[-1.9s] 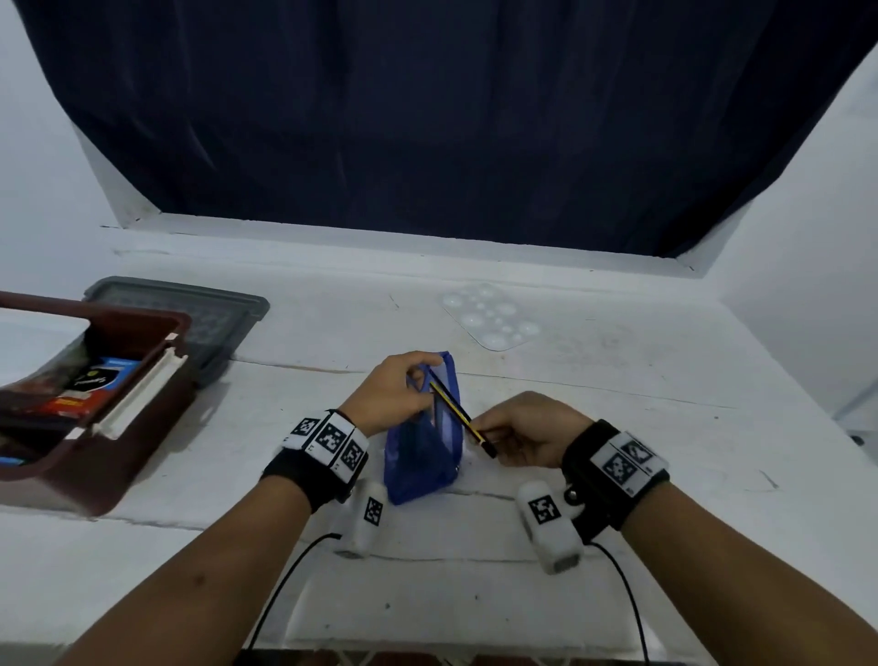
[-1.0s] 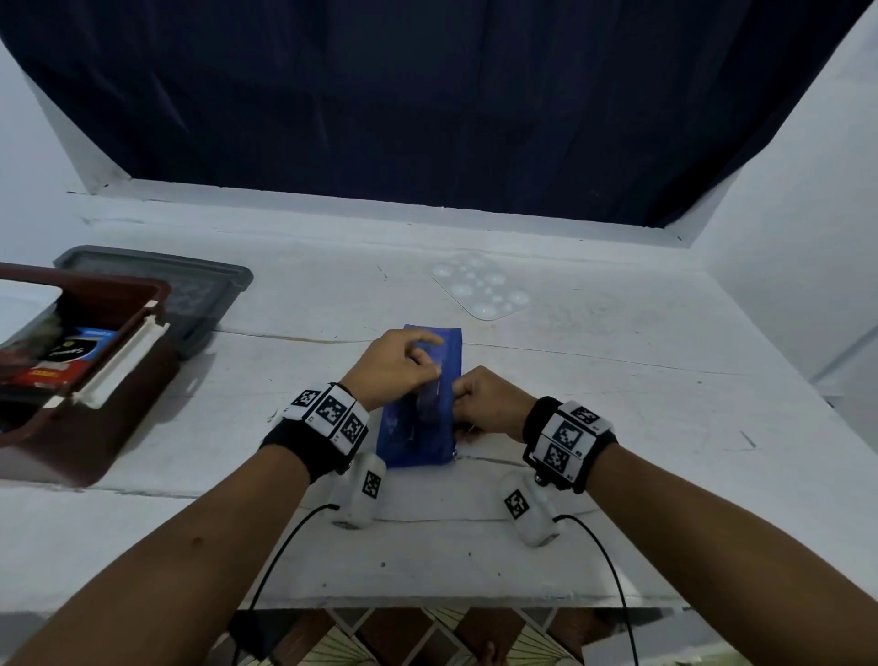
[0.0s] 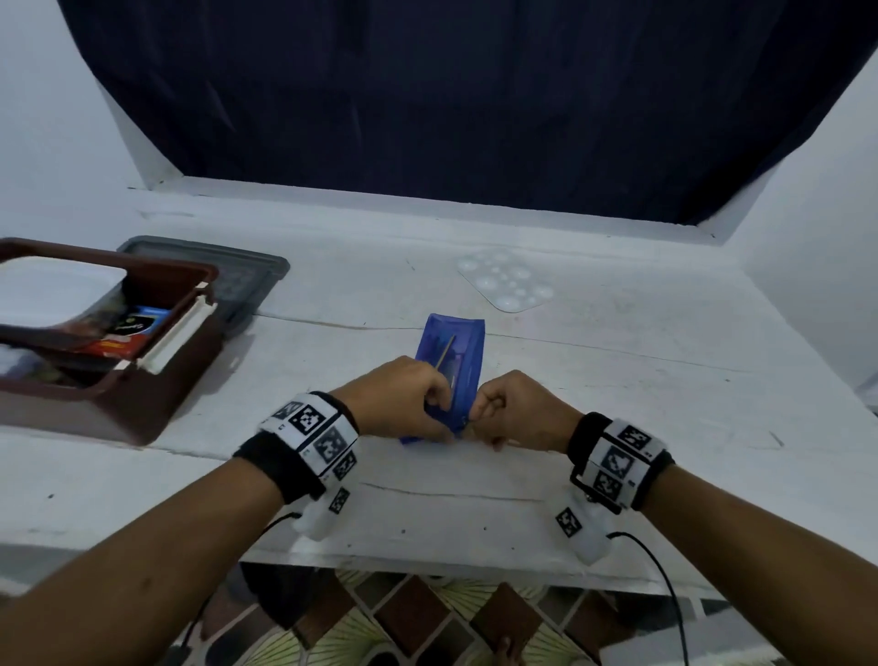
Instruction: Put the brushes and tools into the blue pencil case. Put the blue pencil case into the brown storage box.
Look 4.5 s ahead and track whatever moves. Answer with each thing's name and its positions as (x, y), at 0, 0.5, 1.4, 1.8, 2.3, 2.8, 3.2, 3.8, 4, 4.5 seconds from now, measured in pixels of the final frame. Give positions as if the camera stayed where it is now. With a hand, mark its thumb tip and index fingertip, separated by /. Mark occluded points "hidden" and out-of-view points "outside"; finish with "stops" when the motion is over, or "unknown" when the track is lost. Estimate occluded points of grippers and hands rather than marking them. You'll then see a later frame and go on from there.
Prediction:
yellow and black pencils: (443, 356) (437, 359) (437, 360) (437, 367) (458, 407) (475, 460) (303, 381) outside outside outside
blue pencil case: (447, 373) (444, 369) (449, 367) (441, 383) (470, 414) (490, 443) (318, 355) outside outside outside
left hand: (449, 438)/(442, 411) (445, 418)/(430, 418) (416, 428)/(410, 426) (407, 394)/(405, 377) (462, 441)/(447, 449) (419, 464)/(418, 446) (114, 390)/(128, 383) outside outside outside
right hand: (472, 432)/(476, 427) (465, 414)/(463, 424) (524, 344)/(524, 358) (474, 380)/(483, 388) (488, 402)/(484, 405) (493, 425)/(496, 427) (327, 328)/(322, 339) outside outside outside

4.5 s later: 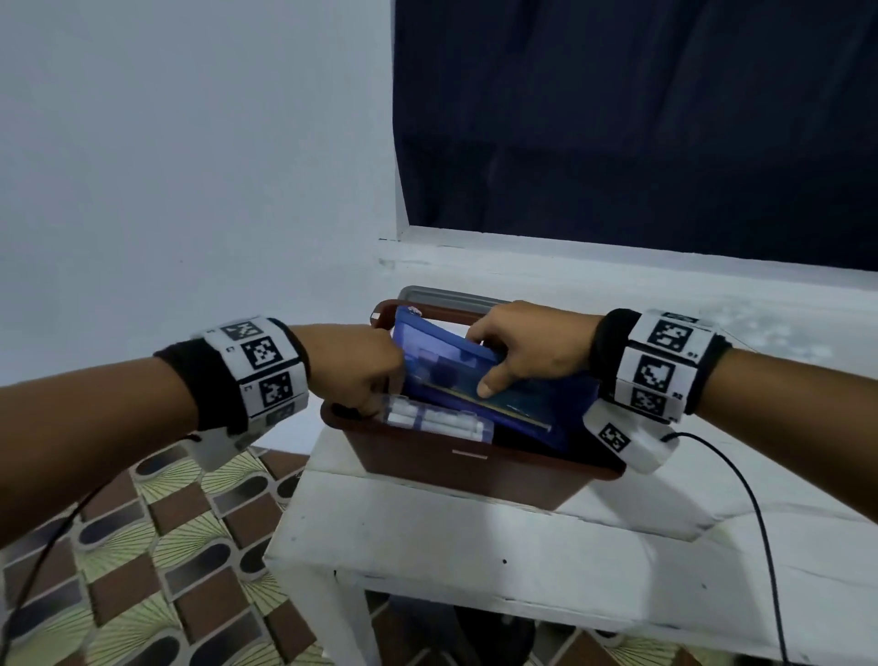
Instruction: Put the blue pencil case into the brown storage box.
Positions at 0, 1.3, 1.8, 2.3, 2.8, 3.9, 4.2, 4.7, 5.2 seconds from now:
yellow and black pencils: (491, 406) hidden hidden (510, 394) (501, 410) hidden hidden hidden hidden
blue pencil case: (488, 383) (466, 407) (462, 409) (505, 369) (496, 388) (479, 418) (475, 419) (474, 422) (469, 423)
left hand: (386, 407)/(381, 400) (365, 387)/(385, 376) (372, 395)/(386, 382) (392, 423)/(424, 381) (395, 421)/(412, 377) (371, 371)/(388, 365) (389, 369)/(389, 377) (415, 420)/(403, 413) (400, 413)/(397, 396)
right hand: (474, 391)/(475, 369) (463, 427)/(447, 399) (454, 423)/(461, 404) (506, 370)/(505, 354) (494, 386)/(506, 368) (479, 432)/(483, 410) (490, 430)/(499, 413) (524, 422)/(527, 430) (523, 418)/(532, 422)

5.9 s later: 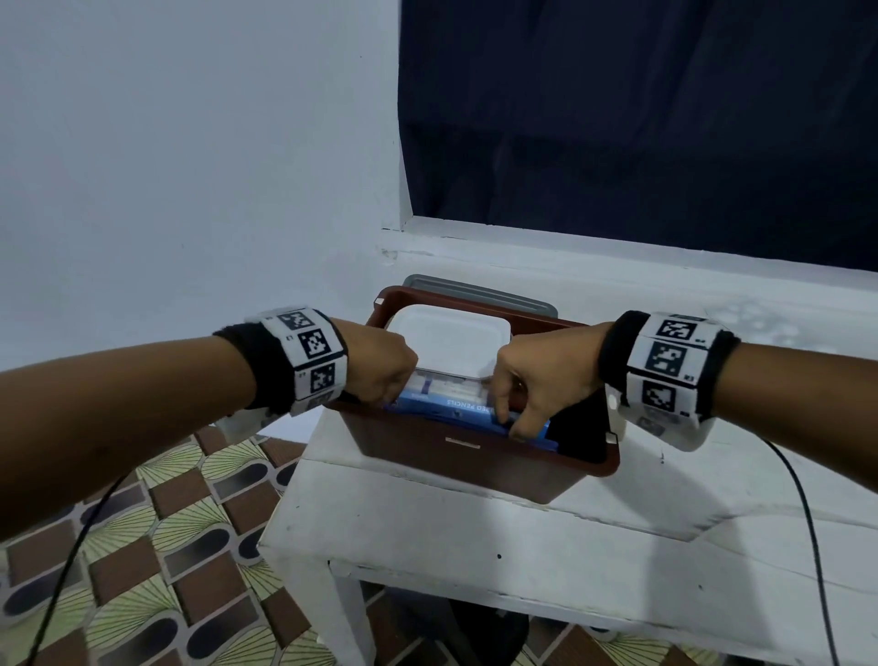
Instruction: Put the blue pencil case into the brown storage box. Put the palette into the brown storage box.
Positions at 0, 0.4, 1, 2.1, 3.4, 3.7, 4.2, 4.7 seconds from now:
white paint palette: (755, 325) (755, 325) (755, 325) (755, 325) (771, 338) (798, 317) (775, 336) (682, 273)
left hand: (380, 394)/(383, 406) (375, 394)/(372, 400) (381, 392)/(375, 398) (818, 345)/(813, 344) (738, 327)/(738, 325) (756, 269)/(743, 297) (746, 317)/(739, 297) (649, 231)/(645, 221)
right hand: (507, 438)/(502, 426) (519, 441)/(504, 448) (529, 436)/(516, 447) outside (830, 354)/(839, 336) outside outside/(876, 332) (826, 276)/(812, 257)

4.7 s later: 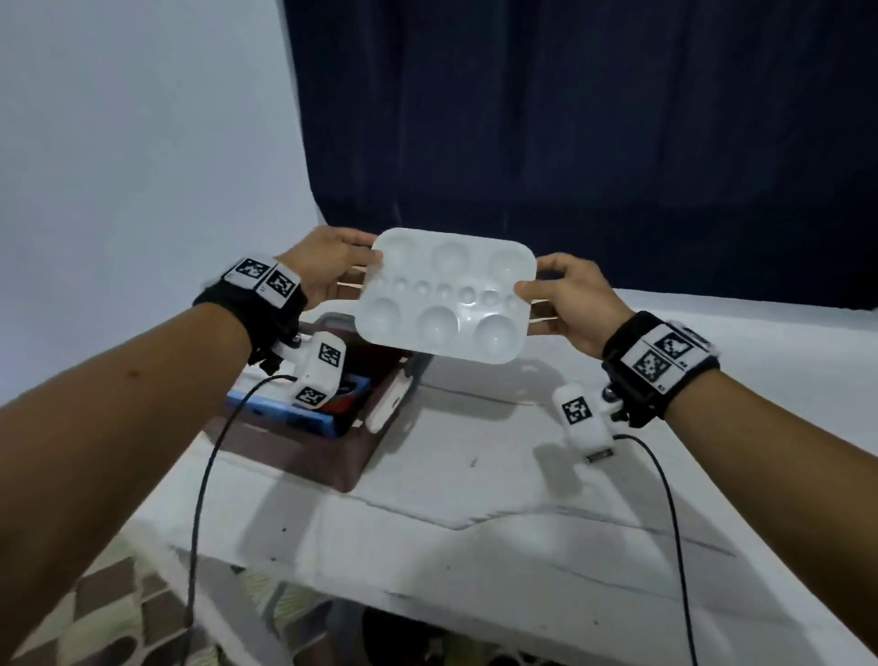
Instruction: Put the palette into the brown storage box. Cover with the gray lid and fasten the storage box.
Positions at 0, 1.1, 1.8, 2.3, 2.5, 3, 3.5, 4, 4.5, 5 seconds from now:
white paint palette: (444, 294) (275, 370) stops
gray plastic lid: (377, 346) (377, 346) (377, 346) (377, 346) (377, 346) (377, 346) (377, 346) (365, 342) (364, 342) (363, 255)
left hand: (382, 260)/(391, 253) (222, 384)/(233, 358) (229, 382)/(228, 365) (237, 376)/(250, 354) (232, 380)/(247, 357) (252, 332)/(257, 324) (288, 280)/(290, 275) (315, 316)/(305, 321) (314, 320)/(314, 312) (300, 238)/(310, 224)
right hand: (516, 288)/(519, 275) (319, 391)/(313, 391) (300, 399)/(309, 370) (311, 403)/(319, 385) (310, 410)/(315, 393) (361, 359)/(365, 357) (421, 301)/(427, 301) (421, 344)/(437, 352) (422, 345)/(432, 351) (436, 245)/(439, 238)

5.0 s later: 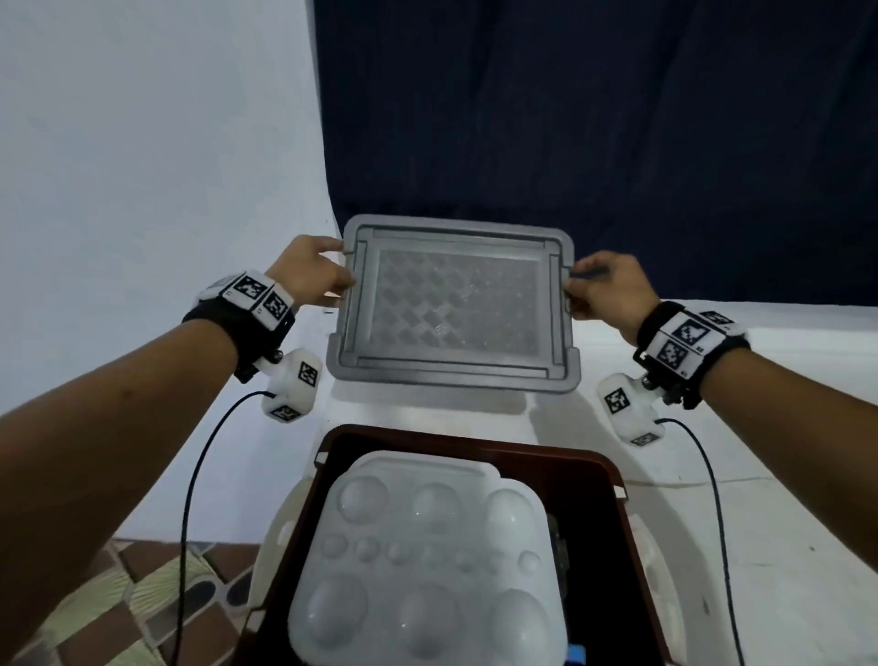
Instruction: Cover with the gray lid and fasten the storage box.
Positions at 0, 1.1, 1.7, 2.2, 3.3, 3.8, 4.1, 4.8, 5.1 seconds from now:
gray plastic lid: (454, 302) (473, 589) (473, 583) (471, 569) (452, 562) (466, 556) (454, 581) (453, 575) (451, 566)
brown storage box: (460, 577) (460, 577) (460, 577) (460, 577) (460, 577) (460, 577) (465, 638) outside outside
left hand: (348, 280)/(353, 254) (322, 540)/(289, 542) (319, 533)/(280, 560) (323, 516)/(281, 525) (314, 514)/(287, 533) (315, 506)/(291, 522) (314, 510)/(287, 532) (313, 517)/(302, 527) (317, 515)/(294, 530)
right hand: (566, 284)/(573, 275) (645, 562)/(641, 561) (632, 557)/(633, 566) (629, 558)/(631, 567) (422, 604)/(422, 569) (609, 651)/(596, 618) (344, 633)/(340, 517) (355, 621)/(353, 520) (357, 623)/(375, 520)

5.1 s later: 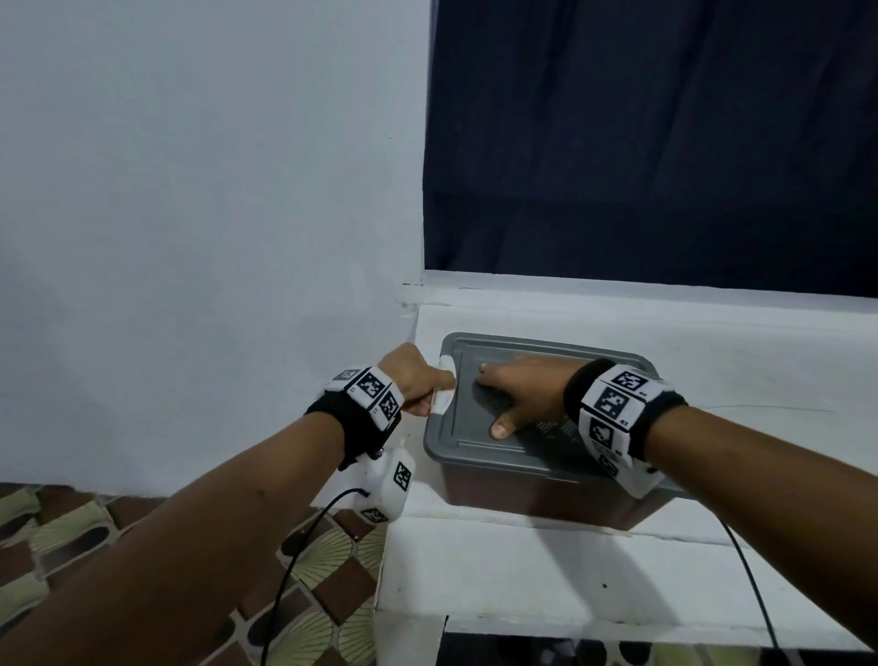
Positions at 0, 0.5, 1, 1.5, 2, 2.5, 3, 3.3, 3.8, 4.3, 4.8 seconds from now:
gray plastic lid: (549, 405) (546, 403) (565, 407) (569, 409) (576, 412) (585, 413) (575, 411) (583, 412) (575, 410) (556, 406) (566, 406)
left hand: (452, 384)/(437, 393) (459, 374)/(427, 370) (664, 452)/(636, 400) (660, 454)/(649, 390) (671, 456)/(628, 411) (679, 469)/(657, 430) (681, 467)/(633, 419) (677, 465)/(649, 422) (675, 449)/(626, 413) (461, 372)/(454, 368) (462, 392)/(449, 402)
right hand: (492, 434)/(490, 389) (537, 426)/(532, 389) (664, 460)/(655, 422) (694, 428)/(690, 438) (689, 431)/(690, 434) (690, 440)/(679, 426) (672, 417)/(678, 426) (662, 419)/(671, 425) (657, 416)/(665, 426) (663, 417)/(667, 422) (673, 419)/(698, 425)

